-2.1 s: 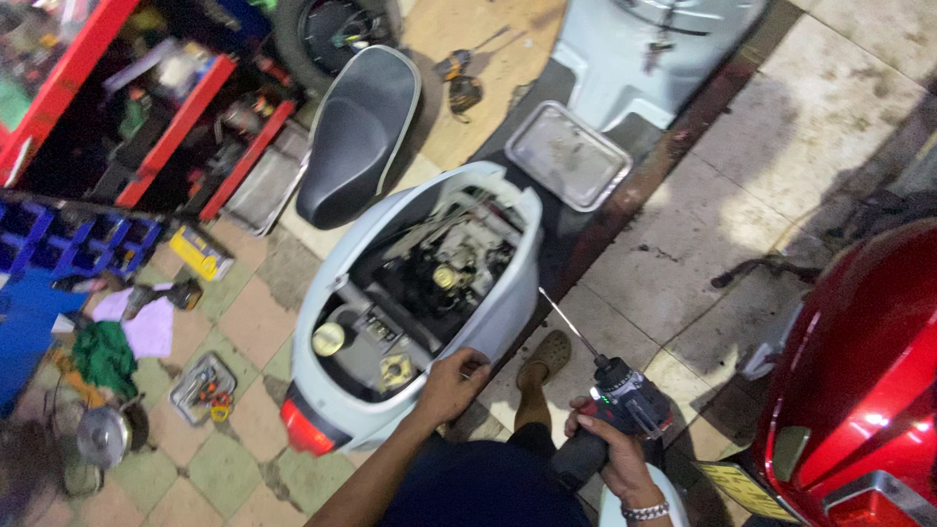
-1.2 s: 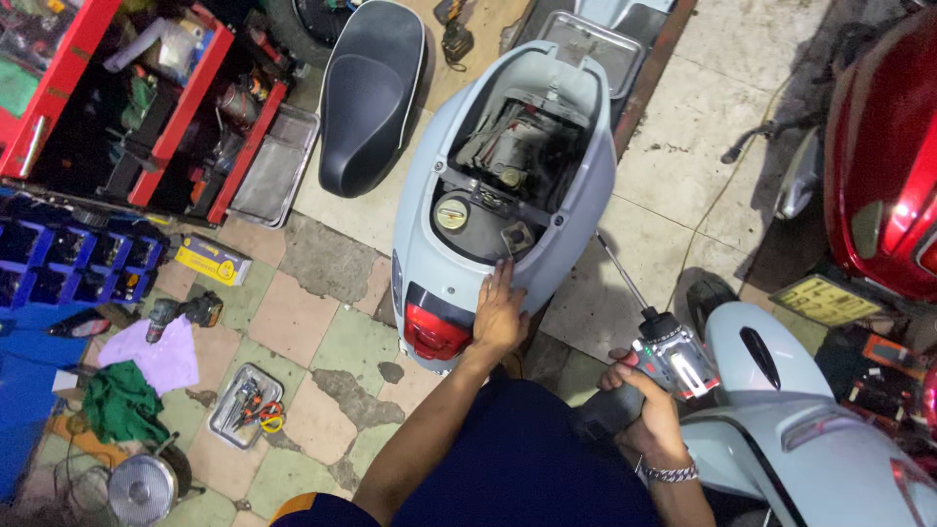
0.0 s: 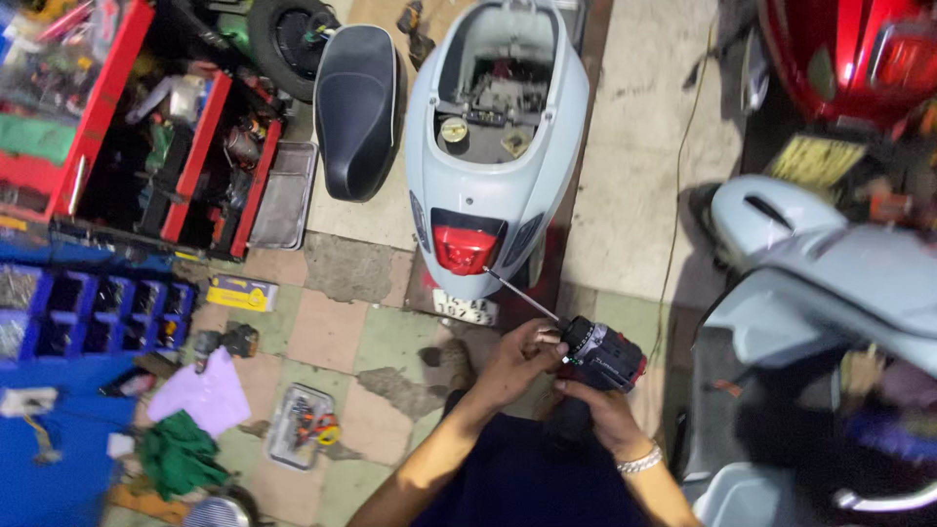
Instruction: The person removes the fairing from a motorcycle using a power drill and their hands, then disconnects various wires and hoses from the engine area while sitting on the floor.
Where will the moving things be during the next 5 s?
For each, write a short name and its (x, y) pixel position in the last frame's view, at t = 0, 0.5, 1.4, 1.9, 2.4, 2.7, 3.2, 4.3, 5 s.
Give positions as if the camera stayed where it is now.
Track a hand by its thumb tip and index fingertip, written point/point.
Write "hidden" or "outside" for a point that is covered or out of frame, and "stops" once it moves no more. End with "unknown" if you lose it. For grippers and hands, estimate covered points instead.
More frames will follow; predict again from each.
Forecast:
black and red cordless drill: (597, 362) (569, 418) (531, 297) (513, 315) (507, 322) (502, 324) (500, 326) (504, 323) (511, 335)
left hand: (561, 349)/(565, 331) (535, 348)/(536, 357) (536, 283)/(529, 274) (518, 292)/(508, 284) (510, 290)/(500, 291) (501, 294)/(494, 295) (499, 294)/(492, 292) (498, 292)/(487, 292) (502, 293)/(496, 293)
right hand: (564, 387)/(561, 371) (529, 424)/(527, 413) (516, 315)/(508, 301) (503, 322)/(489, 317) (500, 323)/(487, 316) (498, 321)/(486, 313) (503, 317)/(493, 308) (474, 314)/(468, 304) (513, 340)/(511, 331)

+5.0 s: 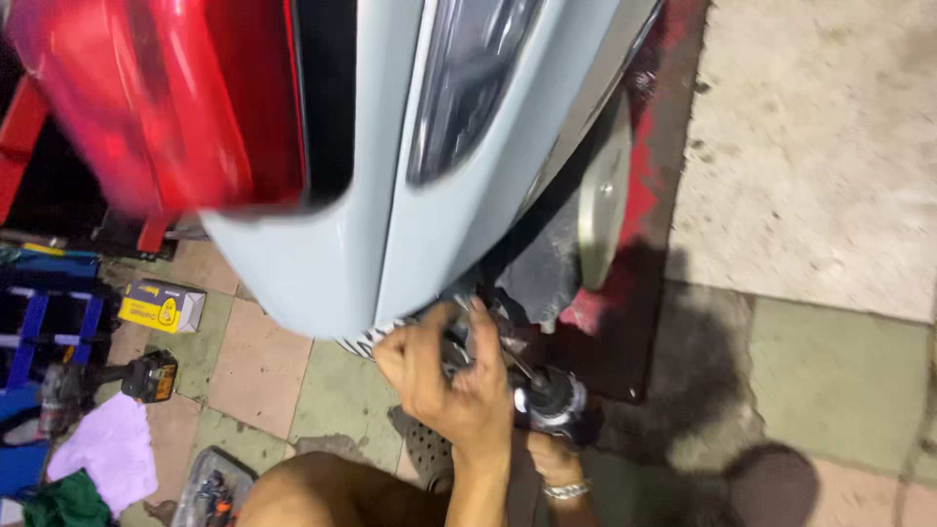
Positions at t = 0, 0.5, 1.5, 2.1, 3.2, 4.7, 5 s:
black and red cordless drill: (553, 405) outside outside outside outside outside outside
pale blue fairing with red tail light: (351, 132) (351, 132) (351, 132) (351, 132) (351, 132) outside outside
right hand: (557, 418)/(553, 393) outside outside outside outside unknown

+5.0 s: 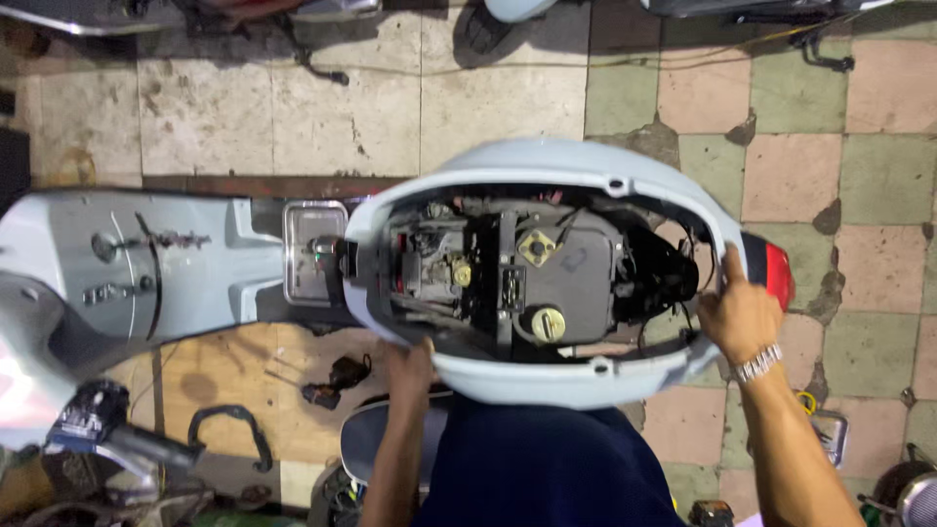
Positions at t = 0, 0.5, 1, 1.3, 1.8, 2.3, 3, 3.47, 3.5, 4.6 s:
pale blue fairing with red tail light: (559, 274) (538, 284) (461, 289) (444, 295) (512, 293) (535, 279) (567, 271) stops
left hand: (425, 339)/(427, 339) (352, 336)/(347, 324) (288, 362)/(286, 353) (286, 350)/(286, 340) (485, 332)/(490, 310) (652, 296)/(655, 288) (604, 289)/(632, 271) (611, 261)/(614, 255) (610, 259)/(610, 255) (629, 267)/(617, 275)
right hand: (707, 297)/(732, 240) (653, 350)/(695, 289) (541, 370)/(577, 296) (493, 352)/(522, 281) (635, 346)/(667, 277) (701, 323)/(733, 252) (683, 305)/(694, 266) (651, 268)/(648, 274) (653, 264)/(645, 274) (655, 275)/(659, 282)

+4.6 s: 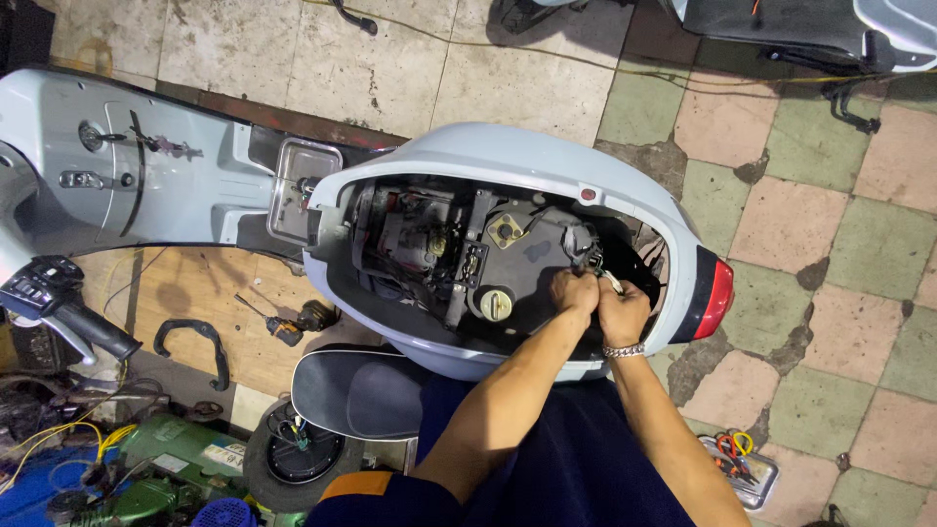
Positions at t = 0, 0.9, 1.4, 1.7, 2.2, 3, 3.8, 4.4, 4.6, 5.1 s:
wire bundle with white connectors: (597, 274) (583, 286) (591, 275) (592, 270) (579, 285) (598, 266) (580, 275) stops
left hand: (589, 268)/(577, 273) (583, 266)/(584, 271) (586, 268)/(578, 277) (583, 269)/(578, 276) (587, 265)/(584, 277) (569, 256)/(571, 266) (568, 260)/(573, 261) (580, 262)/(578, 265) (577, 262)/(575, 267) (561, 254)/(560, 257)
right hand: (605, 278)/(609, 287) (600, 287)/(586, 290) (603, 281)/(601, 298) (606, 279)/(601, 294) (585, 290)/(578, 294) (616, 284)/(608, 292) (584, 281)/(585, 281) (589, 278)/(592, 282) (588, 281)/(593, 285) (600, 284)/(597, 287)

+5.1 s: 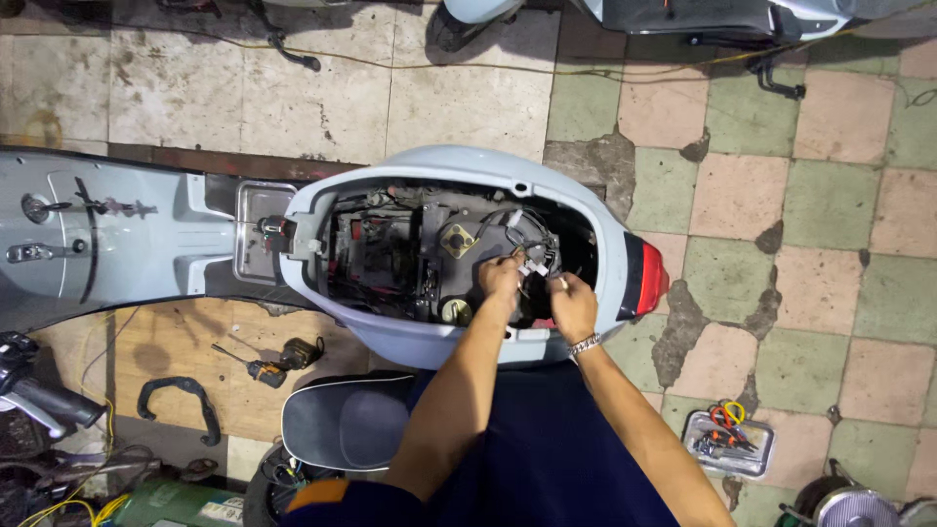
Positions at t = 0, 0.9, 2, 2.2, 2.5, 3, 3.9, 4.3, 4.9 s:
pale blue fairing with red tail light: (468, 256) (468, 256) (468, 256) (468, 256) (468, 256) (468, 256) (478, 253) (468, 255) (463, 276)
wire bundle with white connectors: (539, 266) (543, 264) (548, 260) (549, 258) (551, 260) (552, 258) (562, 282) stops
left hand: (517, 255)/(517, 258) (539, 267)/(534, 274) (536, 254)/(539, 259) (546, 256)/(542, 266) (547, 256)/(538, 268) (546, 258)/(541, 271) (504, 345)/(496, 323) (482, 353)/(472, 323) (509, 411)/(509, 403)
right hand: (553, 278)/(552, 281) (541, 273)/(539, 282) (539, 273)/(538, 275) (545, 270)/(543, 274) (545, 272)/(549, 275) (548, 272)/(552, 273) (583, 286)/(637, 253) (579, 295)/(616, 239) (654, 331)/(702, 267)

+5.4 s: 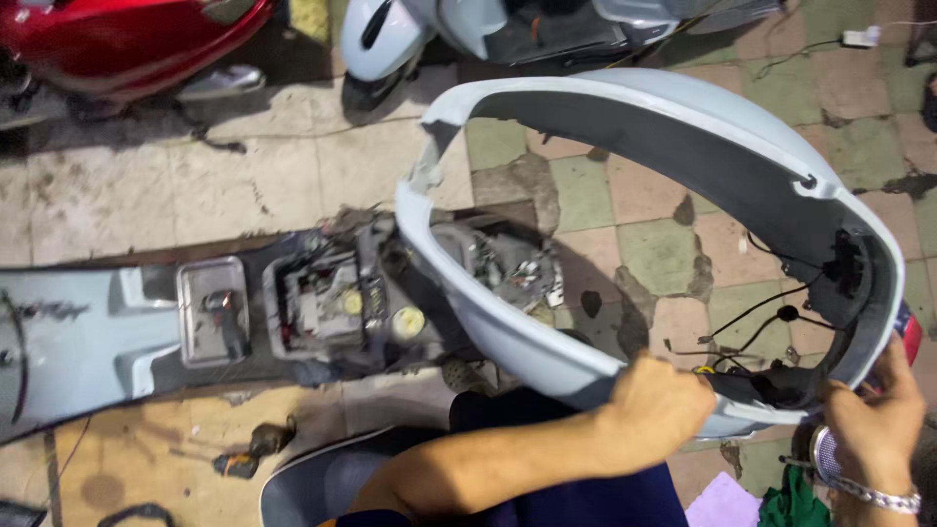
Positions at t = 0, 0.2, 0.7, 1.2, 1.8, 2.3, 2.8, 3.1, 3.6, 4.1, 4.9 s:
pale blue fairing with red tail light: (659, 256) (724, 200) (680, 156) (676, 159) (658, 176) (658, 176) (658, 176) (658, 176) hidden hidden hidden
left hand: (695, 408)/(685, 408) (716, 294)/(722, 281) (702, 231)/(682, 216) (652, 292)/(639, 289) (614, 362)/(599, 357) (463, 456)/(456, 451) (322, 450)/(321, 446) (298, 491)/(293, 485) (349, 464)/(341, 437) (363, 439)/(367, 421) (299, 318)/(293, 320)
right hand: (833, 379)/(870, 322) (838, 308)/(878, 269) (729, 187)/(764, 165) (746, 167)/(765, 158) (607, 326)/(589, 322) (488, 404)/(473, 398) (392, 428)/(385, 416) (373, 467)/(374, 441) (360, 461)/(367, 442) (380, 423)/(386, 415) (287, 337)/(300, 327)

